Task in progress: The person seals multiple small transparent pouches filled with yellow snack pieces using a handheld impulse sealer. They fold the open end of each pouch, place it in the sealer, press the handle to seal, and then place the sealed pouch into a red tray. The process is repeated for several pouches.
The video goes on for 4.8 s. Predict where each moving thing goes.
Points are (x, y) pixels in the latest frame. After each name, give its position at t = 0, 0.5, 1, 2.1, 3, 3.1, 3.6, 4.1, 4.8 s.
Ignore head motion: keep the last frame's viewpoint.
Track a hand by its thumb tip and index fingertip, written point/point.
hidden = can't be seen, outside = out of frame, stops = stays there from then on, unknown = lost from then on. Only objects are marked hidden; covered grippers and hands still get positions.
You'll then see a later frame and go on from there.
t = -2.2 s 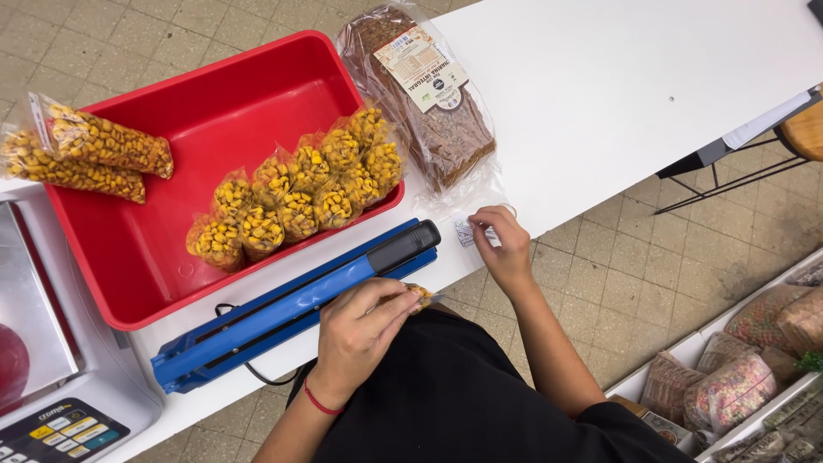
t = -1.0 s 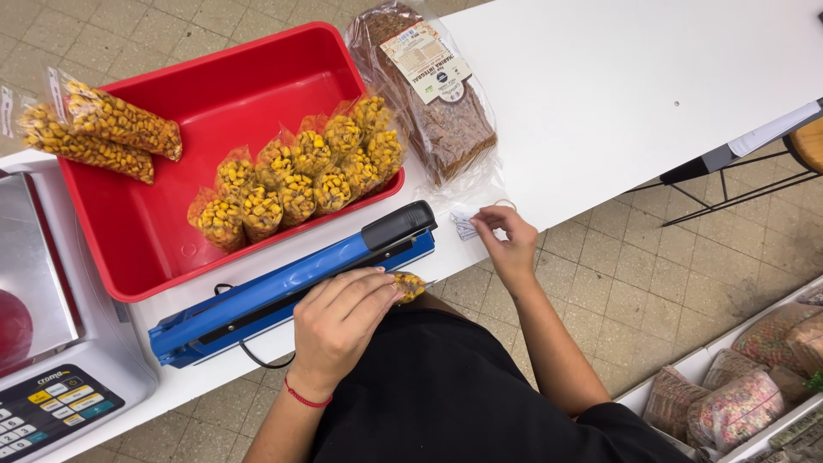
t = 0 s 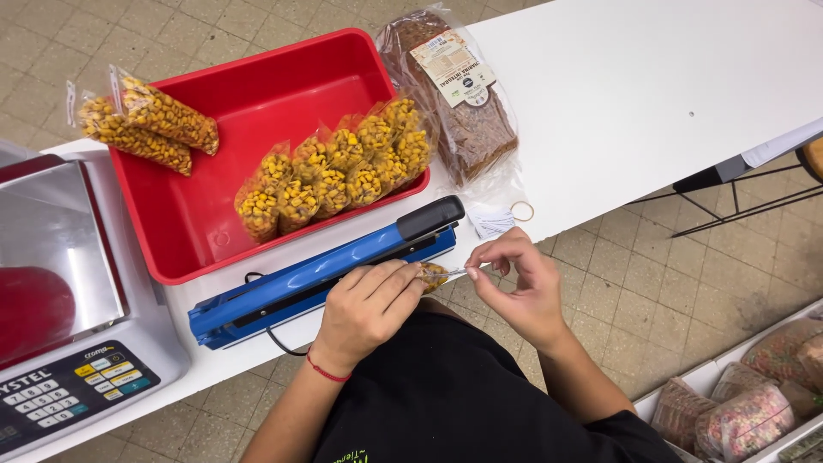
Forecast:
clear pouch of yellow snacks: (430, 277) (430, 279) (430, 279) (425, 278) (424, 283) (424, 288) (425, 286) (425, 290) (411, 318)
small white paper label: (463, 270) (453, 273) (434, 273) hidden hidden hidden hidden hidden hidden
left hand: (423, 280)/(423, 282) (424, 281)/(426, 284) (429, 281)/(432, 282) (419, 281)/(425, 280) (414, 285)/(422, 284) (414, 285)/(422, 284) (416, 289)/(424, 288) (414, 289)/(425, 289) (428, 337)/(415, 282)
right hand: (464, 269)/(480, 260) (450, 269)/(454, 270) (438, 276)/(438, 279) (436, 281)/(438, 278) (443, 281)/(436, 283) (445, 281)/(437, 284) (443, 285)/(435, 286) (442, 286)/(432, 289) (428, 316)/(418, 320)

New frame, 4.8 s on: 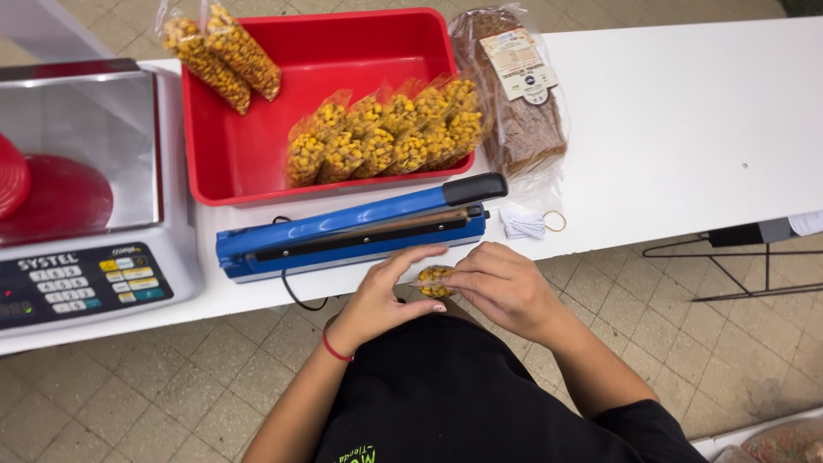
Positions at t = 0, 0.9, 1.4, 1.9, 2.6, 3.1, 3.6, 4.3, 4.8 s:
clear pouch of yellow snacks: (433, 282) (369, 292) (370, 293) (366, 286) (366, 283) (365, 281) (361, 278) (359, 288) (363, 291)
left hand: (444, 307)/(444, 248) (373, 263)/(375, 266) (375, 264)/(376, 267) (375, 254)/(366, 272) (377, 257)/(352, 282) (375, 254)/(353, 279) (375, 244)/(354, 269) (370, 257)/(364, 272) (370, 266)/(370, 270)
right hand: (452, 280)/(441, 281) (456, 183)/(450, 186) (453, 192)/(445, 201) (455, 196)/(444, 203) (460, 201)/(446, 203) (460, 200)/(447, 202) (466, 190)/(454, 183) (377, 279)/(352, 228) (393, 227)/(389, 213)

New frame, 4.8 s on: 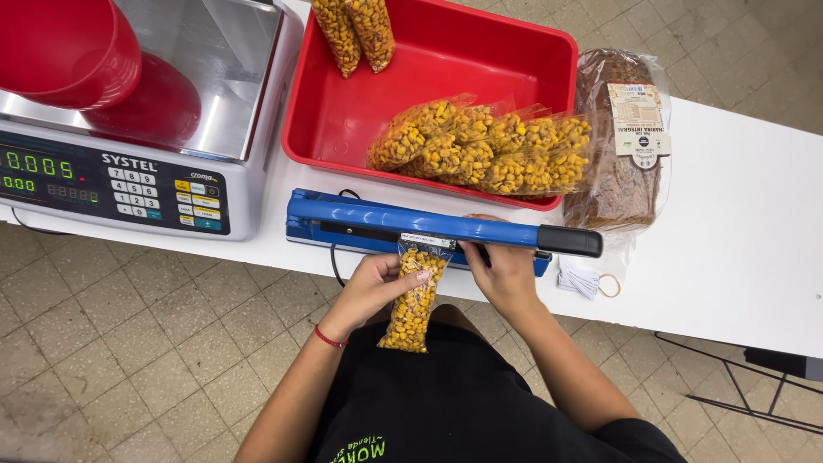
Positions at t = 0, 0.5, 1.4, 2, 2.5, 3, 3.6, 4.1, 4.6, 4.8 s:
clear pouch of yellow snacks: (414, 296) (414, 296) (345, 231) (337, 40) (333, 25) (322, 39) stops
clear pouch of yellow snacks: (396, 145) (396, 145) (396, 145) (396, 145) (396, 145) (396, 145) (400, 144) (404, 108) (398, 302) (403, 294)
left hand: (432, 276)/(427, 278) (437, 276)/(424, 285) (333, 258)/(326, 201) (352, 54)/(331, 34) (348, 34)/outside (427, 120)/(424, 82) (413, 109)/(433, 107) (378, 71)/(385, 80) (362, 278)/(374, 278) (379, 269)/(385, 273)
right hand: (460, 242)/(462, 227) (460, 237)/(463, 229) (457, 310)/(454, 303) (408, 291)/(407, 285) unknown

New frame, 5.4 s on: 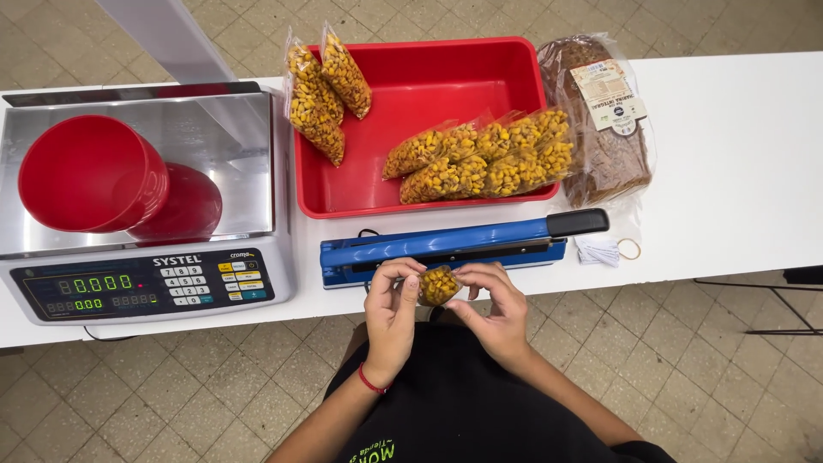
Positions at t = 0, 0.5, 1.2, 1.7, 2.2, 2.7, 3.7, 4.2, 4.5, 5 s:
clear pouch of yellow snacks: (437, 286) (436, 296) (441, 296) (462, 304) (460, 306) (458, 306) stops
left hand: (410, 275)/(415, 279) (408, 286)/(413, 289) (438, 297)/(440, 289) (460, 318)/(467, 275) (468, 293)/(461, 270) (461, 288)/(460, 273) (452, 291)/(457, 277) (448, 285)/(455, 274) stops
right hand: (447, 297)/(457, 279) (445, 296)/(454, 284) (452, 294)/(453, 291) (468, 278)/(469, 277) (468, 241)/(474, 242) (477, 262)/(462, 241) (495, 280)/(468, 215) (556, 221)/(553, 219) (543, 223)/(535, 231) (543, 226)/(535, 231)

